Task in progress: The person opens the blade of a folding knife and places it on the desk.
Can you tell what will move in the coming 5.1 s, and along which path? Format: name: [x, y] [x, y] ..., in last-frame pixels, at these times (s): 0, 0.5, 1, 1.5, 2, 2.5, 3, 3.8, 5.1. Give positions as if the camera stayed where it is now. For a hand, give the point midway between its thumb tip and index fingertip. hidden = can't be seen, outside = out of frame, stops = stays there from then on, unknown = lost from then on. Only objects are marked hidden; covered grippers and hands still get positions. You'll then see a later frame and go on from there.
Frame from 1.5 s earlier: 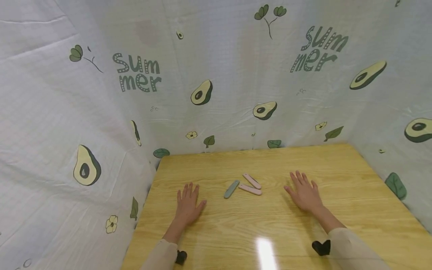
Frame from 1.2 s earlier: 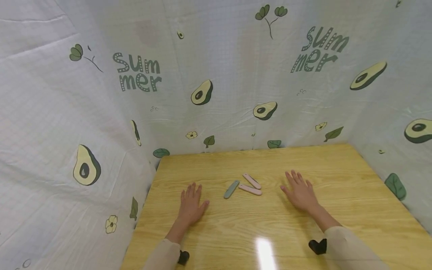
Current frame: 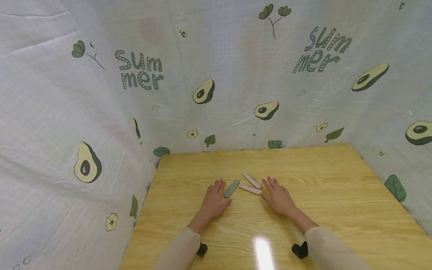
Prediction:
pink folding knife: [250, 190] [250, 190] [250, 190] [249, 191] [249, 192] [249, 194] [248, 196] [247, 199] [245, 196]
left hand: [229, 192] [238, 196] [244, 197] [246, 198] [246, 199] [244, 199] [242, 199] [242, 201] [239, 192]
right hand: [265, 189] [260, 194] [258, 197] [257, 198] [257, 200] [257, 200] [256, 200] [256, 201] [252, 199]

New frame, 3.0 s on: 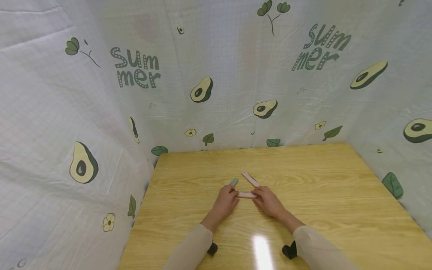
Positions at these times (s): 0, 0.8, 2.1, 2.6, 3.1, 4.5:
left hand: [240, 198] [241, 200] [238, 191] [242, 188] [245, 190] [240, 195]
right hand: [254, 199] [254, 200] [251, 198] [248, 197] [246, 193] [250, 198]

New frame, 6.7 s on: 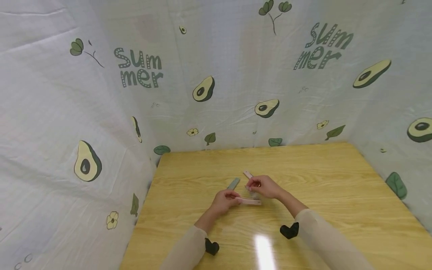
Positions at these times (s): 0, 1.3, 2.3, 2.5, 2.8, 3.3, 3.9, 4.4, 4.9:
pink folding knife: [249, 201] [246, 186] [247, 195] stops
left hand: [242, 202] [231, 189] [233, 195] stops
right hand: [250, 191] [268, 186] [272, 192] stops

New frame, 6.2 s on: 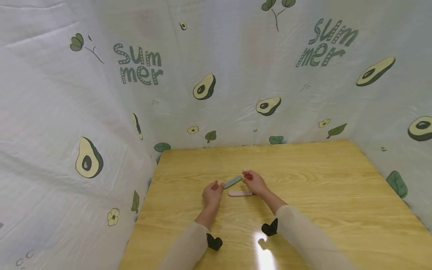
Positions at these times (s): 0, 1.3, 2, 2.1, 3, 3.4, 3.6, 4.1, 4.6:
green folding knife: [232, 182] [232, 181] [236, 177] [237, 177] [248, 186] [247, 188] [247, 189] [247, 193] [247, 194]
left hand: [221, 184] [222, 186] [225, 180] [227, 180] [240, 188] [242, 191] [243, 191] [245, 194] [245, 196]
right hand: [245, 178] [243, 178] [248, 174] [248, 173] [248, 187] [249, 189] [248, 189] [248, 193] [248, 193]

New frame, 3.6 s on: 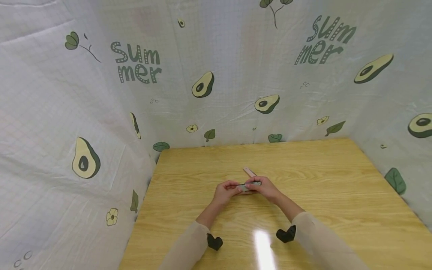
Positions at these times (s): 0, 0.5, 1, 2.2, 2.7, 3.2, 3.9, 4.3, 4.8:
green folding knife: [246, 187] [246, 191] [246, 193] [246, 193] [246, 193] [248, 194] [252, 197] [250, 195] [250, 192]
right hand: [248, 187] [248, 191] [247, 191] [244, 190] [244, 188] [248, 183] [253, 186] [259, 182] [268, 182]

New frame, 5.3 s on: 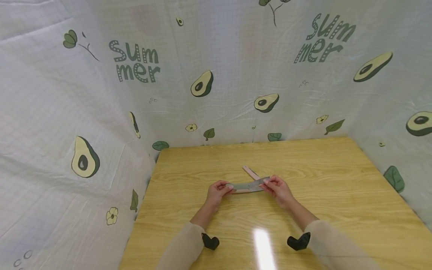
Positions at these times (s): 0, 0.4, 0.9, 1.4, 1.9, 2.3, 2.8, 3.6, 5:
green folding knife: [248, 186] [248, 184] [248, 190] [248, 195] stops
left hand: [233, 188] [231, 187] [233, 192] [230, 195] [230, 193] [230, 194] [231, 194] [229, 178] [249, 173]
right hand: [269, 184] [268, 185] [270, 188] [272, 193] [274, 191] [274, 191] [274, 190] [273, 174] [257, 171]

